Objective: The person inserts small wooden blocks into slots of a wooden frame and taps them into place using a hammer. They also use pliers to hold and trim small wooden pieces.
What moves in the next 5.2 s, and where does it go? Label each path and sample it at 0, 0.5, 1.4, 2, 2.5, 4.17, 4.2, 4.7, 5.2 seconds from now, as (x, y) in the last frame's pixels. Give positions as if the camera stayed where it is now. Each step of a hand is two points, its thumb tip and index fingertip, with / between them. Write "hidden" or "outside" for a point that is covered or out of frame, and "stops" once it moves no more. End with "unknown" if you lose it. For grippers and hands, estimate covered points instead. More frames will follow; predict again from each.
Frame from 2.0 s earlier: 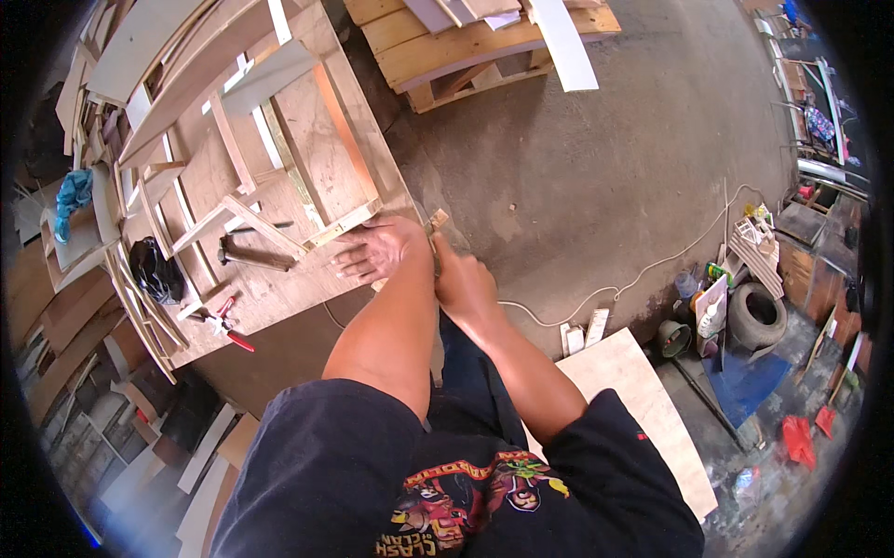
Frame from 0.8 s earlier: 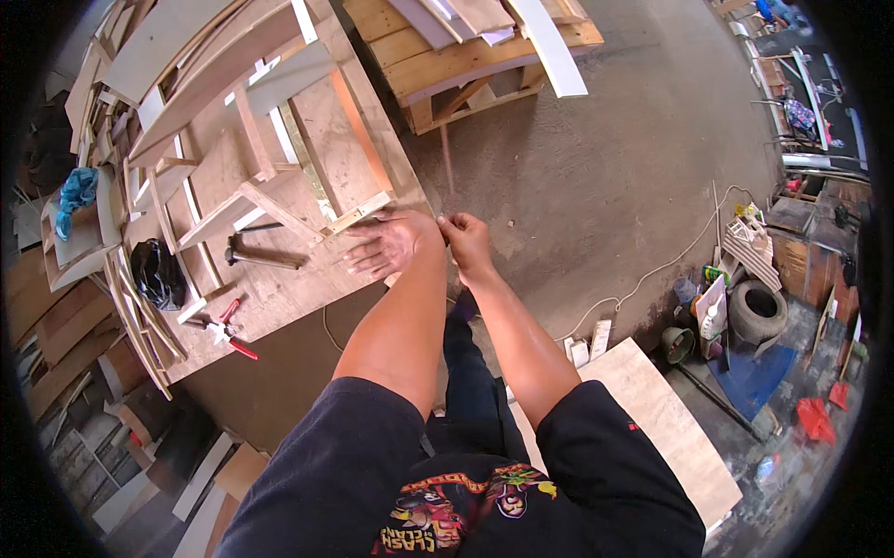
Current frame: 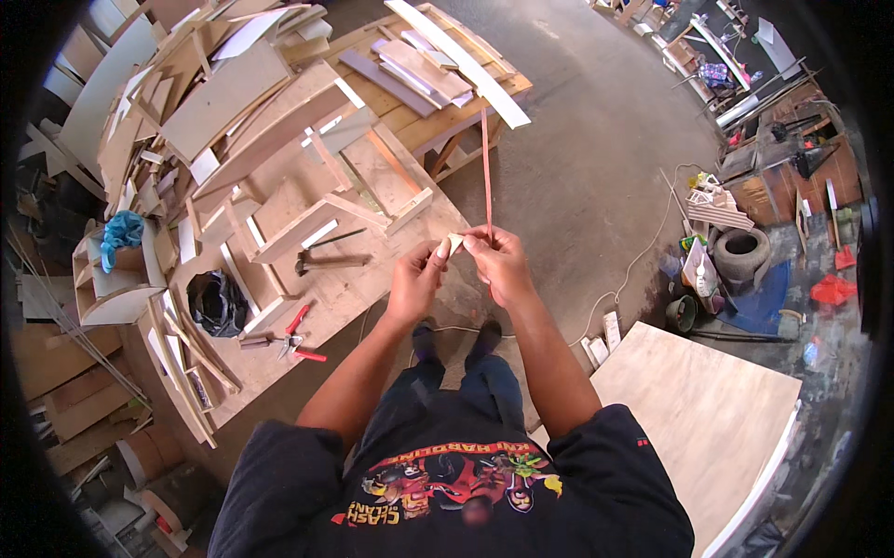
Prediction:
short pale wooden strip: (447, 247) (357, 316) (314, 418) (448, 353) (470, 261) (445, 254) stops
orange hacksaw blade: (487, 174) (445, 254) (392, 359) (501, 286) (497, 211) (462, 196) (462, 196) (476, 200) (461, 216)
left hand: (443, 246)/(449, 259) (322, 275)/(338, 295) (232, 384)/(260, 413) (438, 367)/(437, 362) (464, 273)/(463, 276) (422, 226)/(392, 240) unknown
right hand: (468, 239)/(461, 234) (426, 324)/(418, 319) (381, 412)/(380, 412) (481, 343)/(473, 340) (480, 255)/(478, 258) (457, 233)/(459, 230) (457, 234)/(459, 230) (479, 236)/(480, 230) (484, 257)/(478, 229)

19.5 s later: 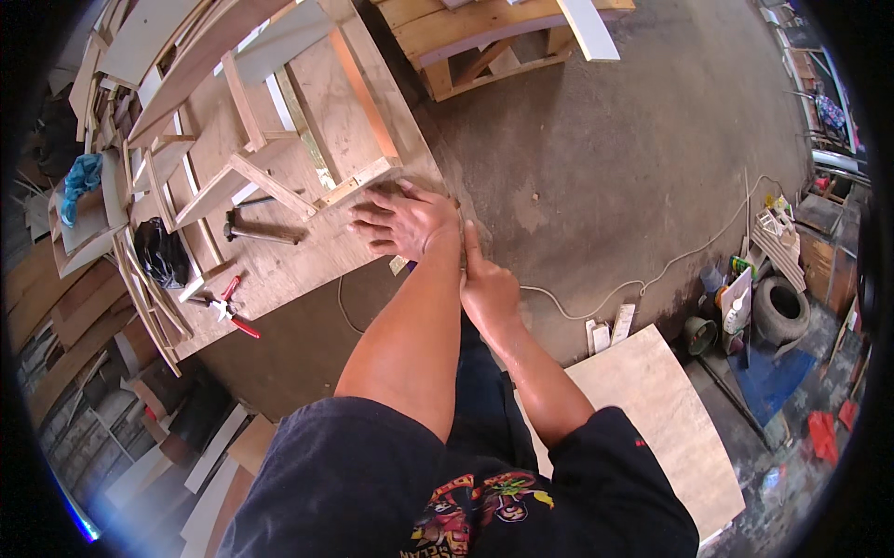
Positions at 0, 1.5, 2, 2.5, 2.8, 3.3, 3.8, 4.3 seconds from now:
right hand: (465, 266)/(474, 220) (475, 262)/(474, 216) (474, 250)/(477, 219) (466, 237)/(472, 220) (470, 239)/(477, 223) (469, 232)/(476, 222) stops

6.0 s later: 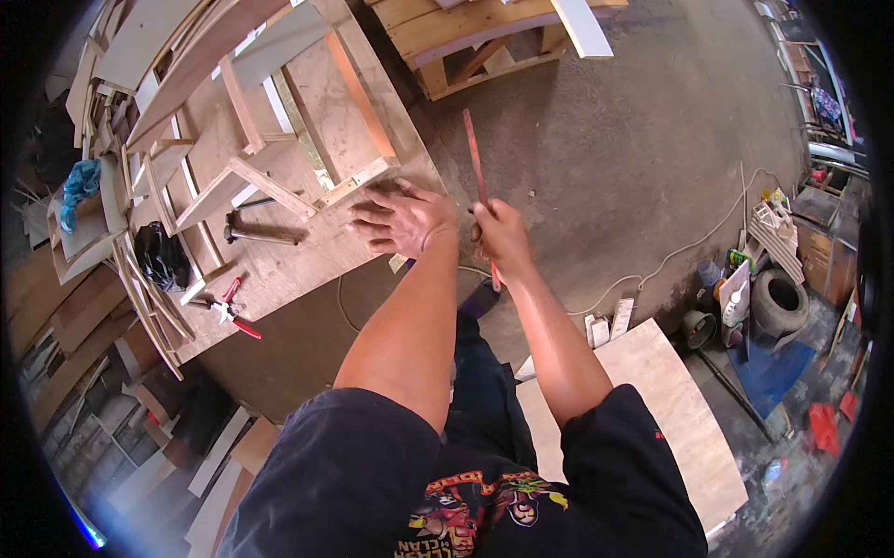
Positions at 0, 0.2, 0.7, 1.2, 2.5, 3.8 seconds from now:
short pale wooden strip: (426, 234) (421, 232) (443, 245) (392, 346) (229, 378) (211, 438)
orange hacksaw blade: (482, 198) (469, 185) (476, 226) (437, 286) (283, 266) (283, 266)
red-handled cutting pliers: (226, 310) (226, 310) (226, 310) (226, 310) (226, 310) (225, 472)
left hand: (403, 184)/(359, 192) (399, 181)/(359, 191) (434, 224)/(447, 247) (397, 293)/(403, 324) (207, 351)/(214, 357) (196, 435)/(205, 420)
right hand: (473, 213)/(471, 217) (449, 194)/(449, 204) (458, 234)/(457, 241) (419, 303)/(422, 291) (281, 296)/(265, 265) (263, 461)/(244, 438)

